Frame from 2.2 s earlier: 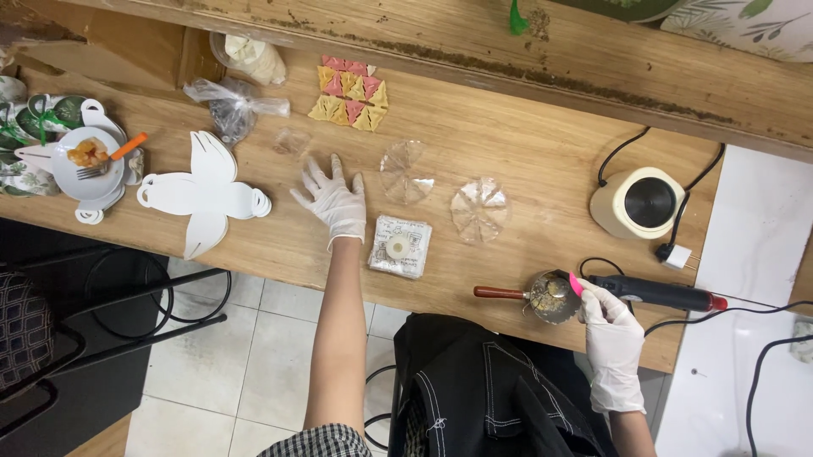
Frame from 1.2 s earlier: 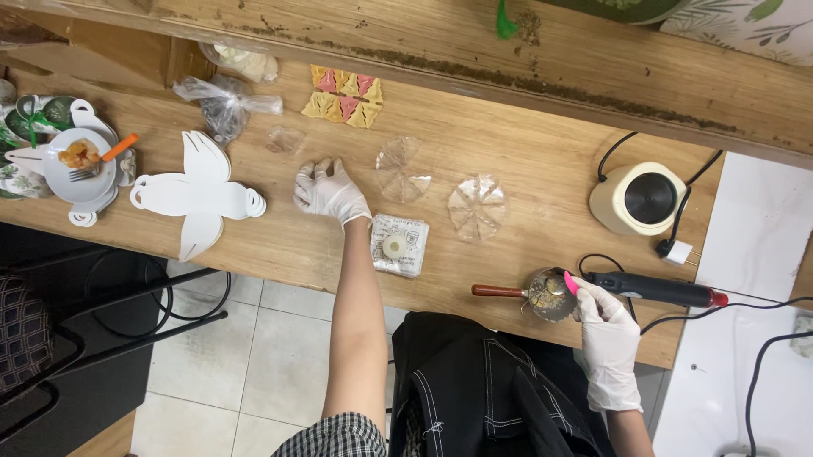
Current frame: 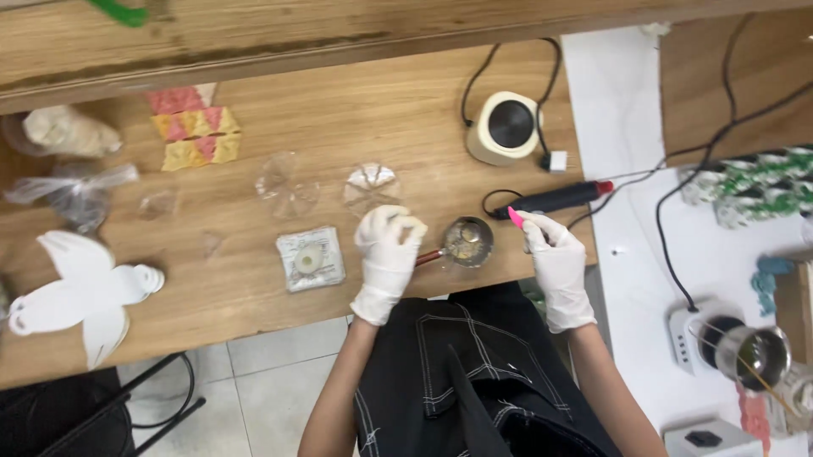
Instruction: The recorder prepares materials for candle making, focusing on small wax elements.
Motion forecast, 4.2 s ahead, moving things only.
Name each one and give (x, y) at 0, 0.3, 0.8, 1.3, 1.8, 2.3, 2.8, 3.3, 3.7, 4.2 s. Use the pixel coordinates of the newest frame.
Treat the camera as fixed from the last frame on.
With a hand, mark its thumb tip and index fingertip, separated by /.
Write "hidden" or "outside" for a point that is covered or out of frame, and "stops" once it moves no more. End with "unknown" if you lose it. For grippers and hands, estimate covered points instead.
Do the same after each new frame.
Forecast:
small pink spatula: (516, 218) (532, 226) (438, 261) (483, 237) (482, 244) (482, 250) (479, 233) (488, 238) (499, 240) (500, 228)
left hand: (422, 230)/(415, 227) (477, 232)/(474, 228) (418, 184)/(435, 175) (429, 205)/(423, 195) (432, 254)/(427, 272) stops
right hand: (528, 224)/(523, 214) (540, 231)/(536, 221) (429, 280)/(441, 262) (502, 235)/(491, 251) (501, 224)/(506, 225) (488, 247)/(502, 251) (485, 233)/(491, 251) (495, 246)/(498, 235) (506, 249)/(511, 241) (507, 228)/(523, 238)

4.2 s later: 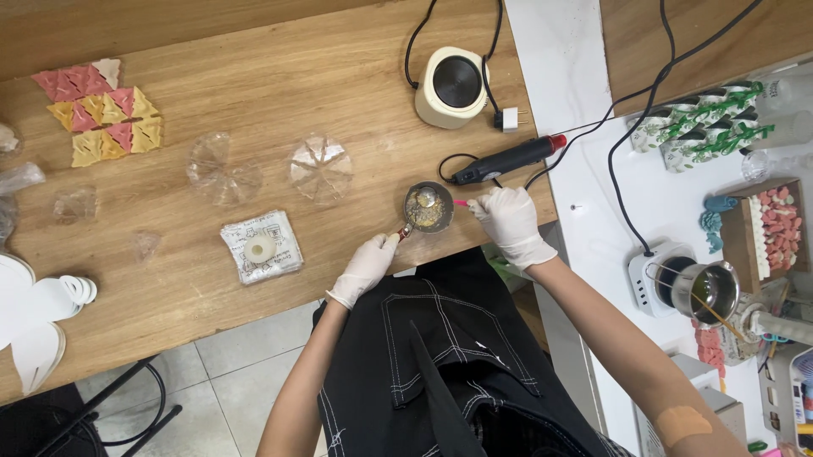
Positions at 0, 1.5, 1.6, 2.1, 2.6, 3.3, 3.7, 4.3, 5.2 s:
small metal saucepan with wooden handle: (427, 208) (442, 224) stops
small pink spatula: (461, 203) (494, 202) (482, 206) (454, 220) (458, 227) (445, 226) (445, 222) (465, 215) (435, 246)
small clear triangular plastic mold: (146, 244) (146, 244) (146, 244) (146, 244) (146, 244) (146, 244) (146, 244) (146, 244) (395, 235)
left hand: (396, 235)/(392, 252) (360, 247)/(351, 237) (410, 266)/(409, 254) (461, 239)/(438, 212) (463, 244)/(445, 212) (425, 230)/(435, 212) (425, 233)/(431, 245) (222, 241)/(158, 223) (411, 252)/(409, 226)
right hand: (468, 203)/(485, 211) (501, 212)/(503, 210) (488, 214)/(489, 212) (461, 229)/(462, 227) (466, 236)/(462, 232) (456, 231)/(453, 225) (458, 229)/(459, 224) (473, 229)/(471, 225) (445, 261)/(444, 248)

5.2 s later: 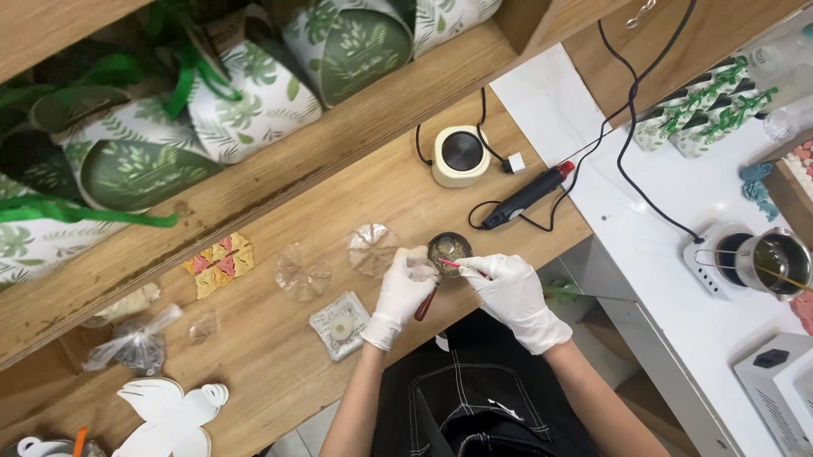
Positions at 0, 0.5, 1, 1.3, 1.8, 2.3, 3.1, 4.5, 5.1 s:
small pink spatula: (452, 264) (472, 277) (489, 275) (471, 266) (468, 269) (475, 264) (470, 271) (458, 253) (473, 257)
small clear triangular plastic mold: (419, 264) (439, 263) (453, 266) (460, 263) (457, 269) (461, 266) (444, 264) (451, 255) (460, 256)
left hand: (439, 275)/(432, 254) (433, 276)/(432, 247) (432, 264)/(460, 270) (432, 258)/(460, 239) (442, 250)/(463, 234) (437, 249)/(468, 235) (429, 268)/(437, 246) (432, 239)/(454, 229) (434, 236)/(449, 244)
right hand: (463, 274)/(460, 263) (483, 278)/(481, 275) (498, 281)/(495, 270) (479, 269)/(486, 271) (476, 269)/(483, 273) (483, 269)/(487, 271) (475, 273)/(478, 274) (467, 262)/(465, 257) (483, 260)/(489, 267)

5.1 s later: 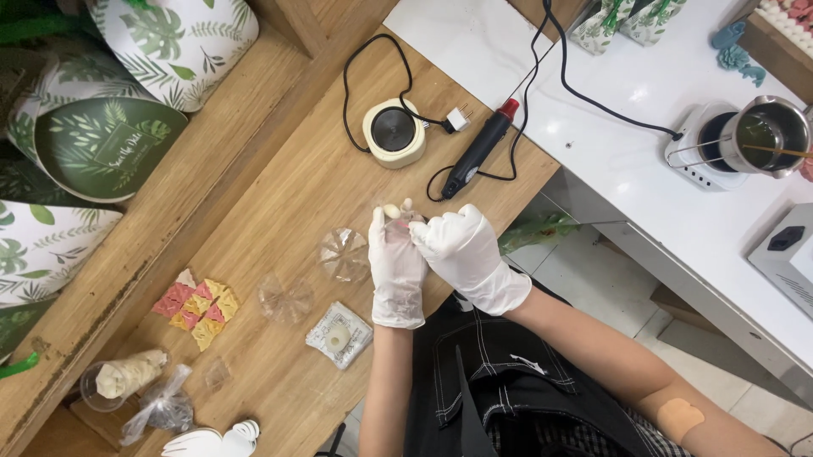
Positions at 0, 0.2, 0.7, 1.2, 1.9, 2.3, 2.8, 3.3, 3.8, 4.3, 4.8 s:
small pink spatula: (405, 227) (412, 212) (419, 222) (419, 220) (438, 212) (434, 218) (435, 215) (439, 213) (433, 225) (431, 231) (431, 215)
small clear triangular plastic mold: (399, 228) (408, 220) (413, 222) (422, 217) (427, 220) (427, 221) (430, 219) (431, 222) (429, 226) stops
left hand: (374, 212)/(392, 217) (389, 217)/(405, 196) (381, 209)/(419, 188) (398, 201)/(419, 179) (419, 208)/(433, 184) (400, 200)/(426, 194) (407, 198)/(432, 195) (406, 202)/(430, 196) (405, 204)/(428, 203) (405, 203)/(428, 202) (400, 203)/(421, 206)
right hand: (417, 229)/(424, 234) (426, 226)/(426, 223) (429, 232)/(435, 238) (437, 231)/(444, 241) (458, 221)/(450, 217) (454, 227)/(454, 228) (452, 226)/(454, 229) (454, 226)/(458, 231) (452, 232)/(454, 232) (450, 234)/(448, 232) (446, 232)/(448, 237)

